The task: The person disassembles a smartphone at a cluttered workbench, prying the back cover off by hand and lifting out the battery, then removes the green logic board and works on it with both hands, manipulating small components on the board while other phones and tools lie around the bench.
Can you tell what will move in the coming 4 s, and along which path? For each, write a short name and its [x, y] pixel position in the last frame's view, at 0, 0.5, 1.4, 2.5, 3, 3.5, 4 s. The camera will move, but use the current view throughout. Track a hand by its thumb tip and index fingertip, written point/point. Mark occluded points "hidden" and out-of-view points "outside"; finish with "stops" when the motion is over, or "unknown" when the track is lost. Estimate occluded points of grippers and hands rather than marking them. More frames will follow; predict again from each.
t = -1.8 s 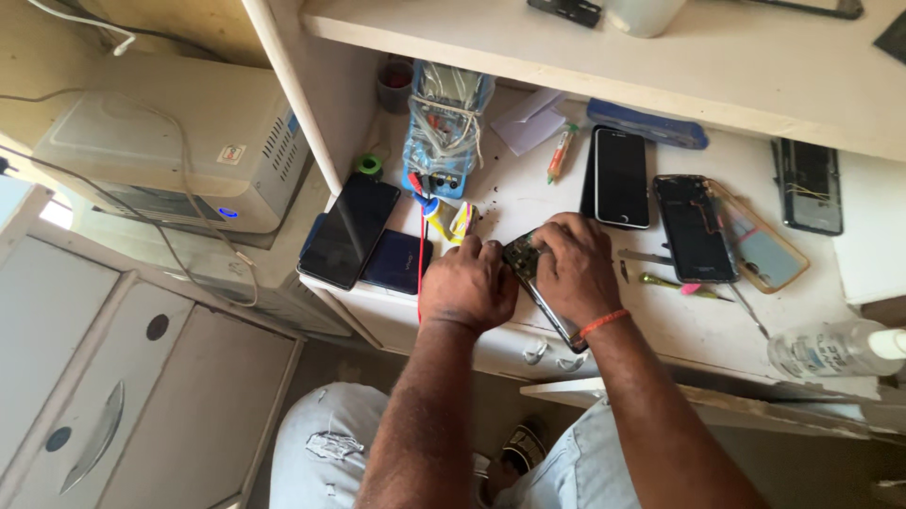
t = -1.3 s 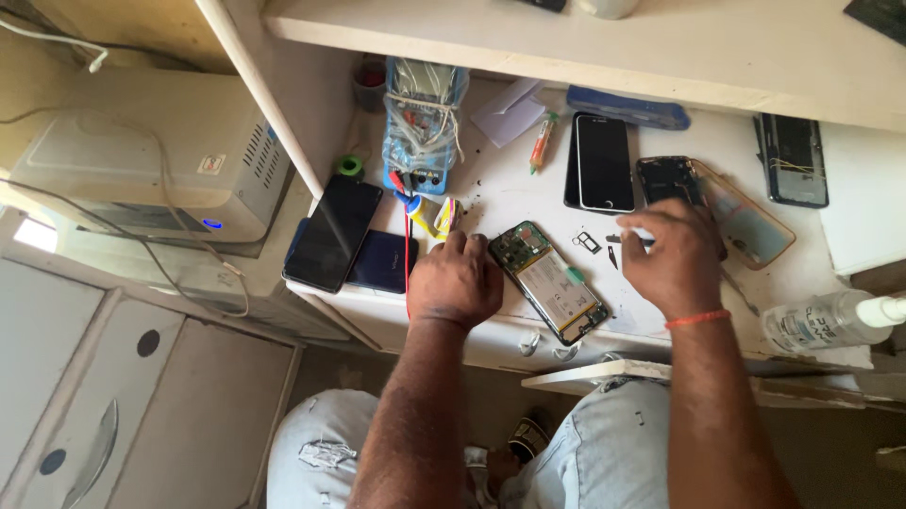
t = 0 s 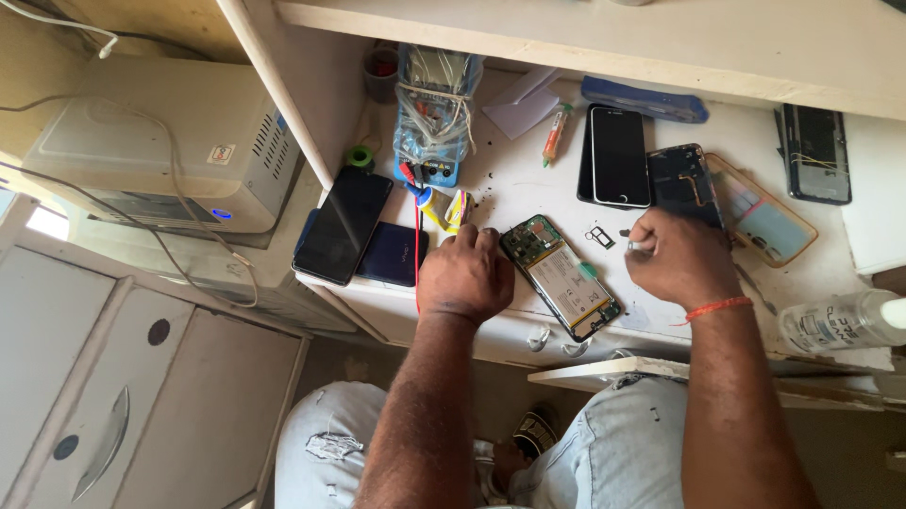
green logic board: [531, 240] [531, 240] [531, 240] [531, 240] [561, 190] [557, 237] [572, 228]
flat metal pry tool: [641, 246] [555, 209] [524, 206] hidden hidden hidden hidden
left hand: [499, 259]/[490, 249] [524, 265]/[489, 248] [526, 270]/[499, 232] [510, 262]/[506, 236] [523, 265]/[495, 230] [535, 273]/[495, 239] [530, 270]/[492, 243]
right hand: [629, 255]/[638, 240] [540, 210]/[541, 203] [529, 208]/[518, 204] [563, 226]/[558, 196] [591, 193]/[595, 184] [581, 234]/[586, 221] [602, 226]/[603, 213]

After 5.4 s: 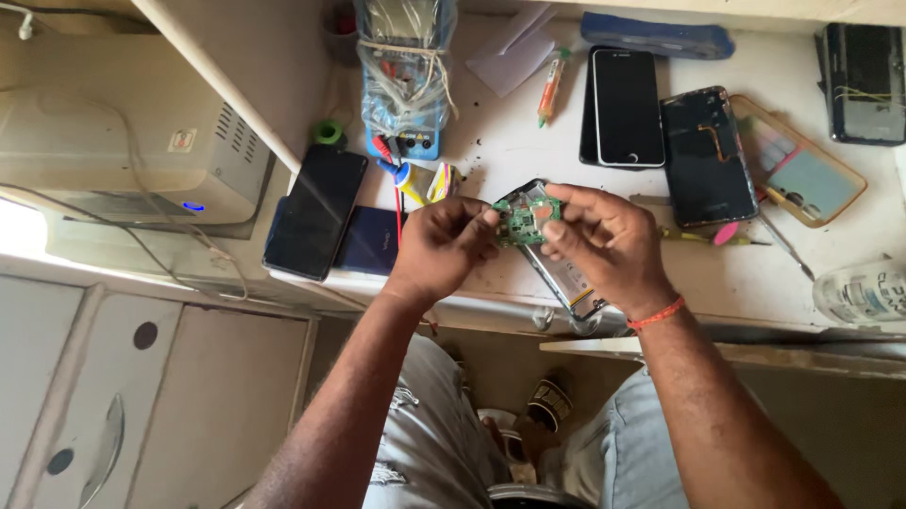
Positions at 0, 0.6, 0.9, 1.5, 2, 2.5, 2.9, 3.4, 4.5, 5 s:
left hand: [495, 213]/[497, 221] [492, 206]/[502, 218] [491, 205]/[503, 219] [491, 205]/[503, 218] [496, 215]/[503, 204] [502, 218]/[505, 207] [511, 219]/[507, 224] [507, 211]/[508, 213] [498, 217]/[500, 195] [496, 218]/[500, 195]
right hand: [554, 229]/[550, 195] [554, 233]/[552, 201] [552, 234]/[551, 202] [552, 233]/[550, 201] [563, 227]/[563, 224] [551, 222]/[551, 197] [542, 225]/[550, 204] [549, 224]/[551, 202] [546, 231]/[561, 182] [544, 230]/[558, 193]

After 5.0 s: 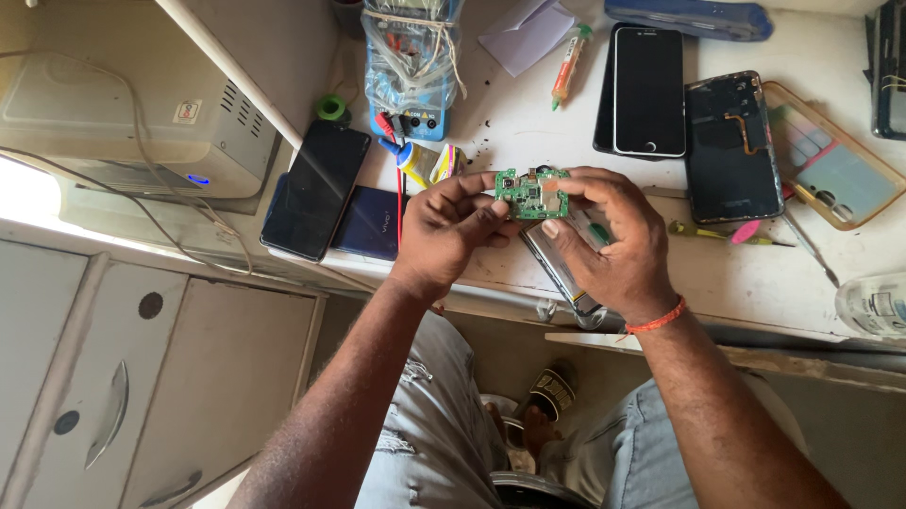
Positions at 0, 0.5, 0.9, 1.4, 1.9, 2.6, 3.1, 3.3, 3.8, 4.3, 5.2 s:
left hand: [499, 206]/[504, 181] [501, 206]/[500, 178] [534, 228]/[474, 151] [523, 218]/[494, 178] [521, 214]/[501, 186] [532, 220]/[508, 162] [545, 224]/[510, 159] [546, 221]/[509, 158] [545, 220]/[510, 158] [545, 221]/[510, 158] [546, 226]/[496, 147]
right hand: [547, 221]/[564, 182] [552, 222]/[574, 181] [556, 218]/[583, 180] [561, 215]/[592, 179] [562, 211]/[591, 180] [563, 213]/[586, 175] stops

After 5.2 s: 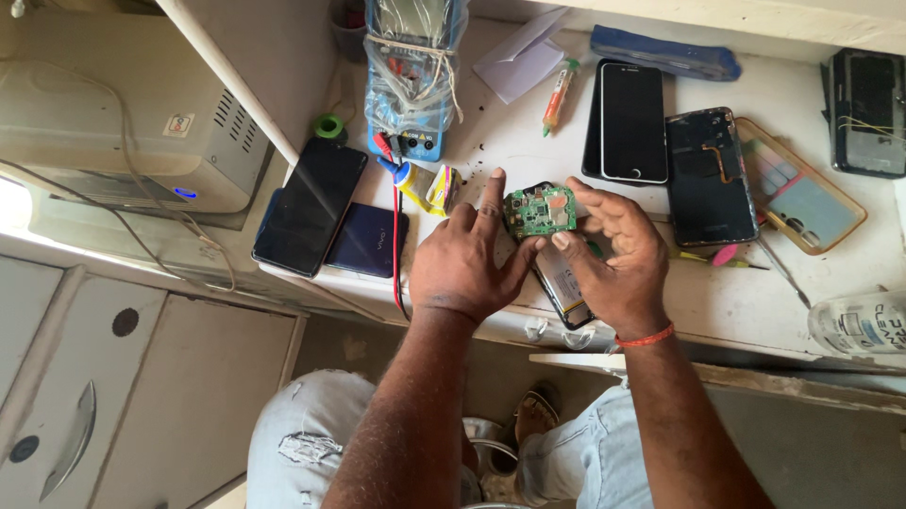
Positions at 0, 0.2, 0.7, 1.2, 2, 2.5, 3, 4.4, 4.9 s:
left hand: [540, 246]/[492, 169] [541, 244]/[500, 172] [539, 244]/[499, 174] [542, 244]/[503, 174] [539, 245]/[504, 176] stops
right hand: [559, 232]/[577, 195] [559, 234]/[578, 194] [559, 233]/[578, 194] [560, 233]/[577, 194] [567, 234]/[580, 194] [568, 233]/[579, 192] [567, 229]/[579, 194] [582, 221]/[571, 195] [583, 220]/[571, 197]

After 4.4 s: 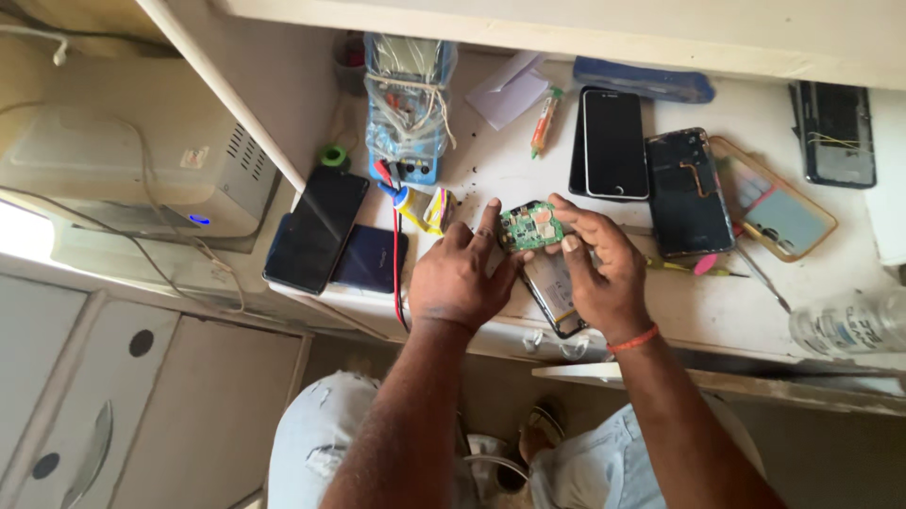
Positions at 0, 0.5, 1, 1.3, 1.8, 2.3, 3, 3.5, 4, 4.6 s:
right hand: [567, 236]/[556, 213] [568, 235]/[556, 214] [565, 240]/[556, 217] [555, 247]/[556, 217] [549, 256]/[554, 216] [552, 253]/[555, 219] stops

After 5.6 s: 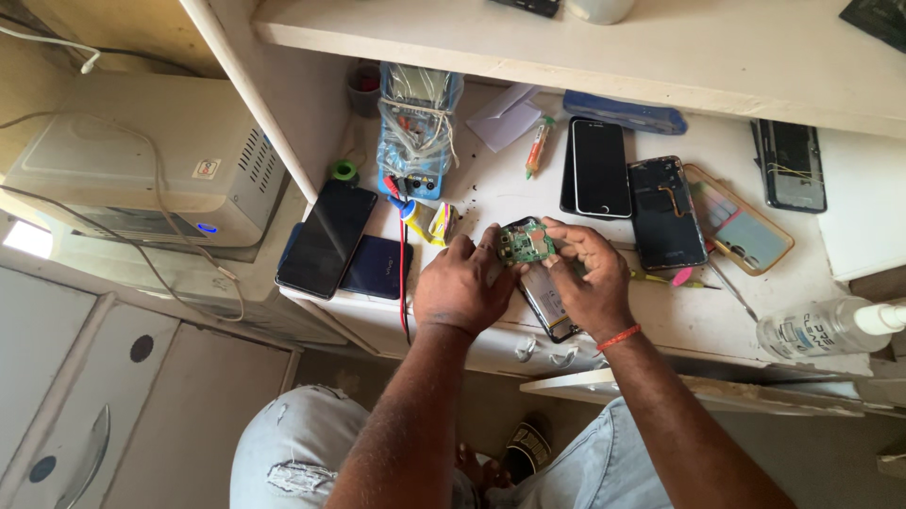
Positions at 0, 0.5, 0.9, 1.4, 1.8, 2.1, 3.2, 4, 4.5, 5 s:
green logic board: [527, 245] [526, 247] [524, 246] [527, 246] [524, 247] [529, 245] [536, 261] [544, 268] [537, 263] [537, 262]
left hand: [524, 270]/[495, 226] [523, 271]/[495, 234] [521, 272]/[491, 232] [522, 270]/[493, 231] [519, 263]/[493, 226] [511, 260]/[486, 223] [514, 260]/[494, 233] [520, 296]/[507, 240] [522, 291]/[512, 248] [523, 290]/[513, 249]
right hand: [551, 258]/[549, 234] [550, 259]/[547, 236] [550, 258]/[547, 236] [549, 259]/[549, 237] [546, 254]/[549, 238] [556, 242]/[556, 234] [568, 262]/[563, 259] [587, 258]/[578, 262] [598, 249]/[586, 244] [559, 300]/[562, 252]

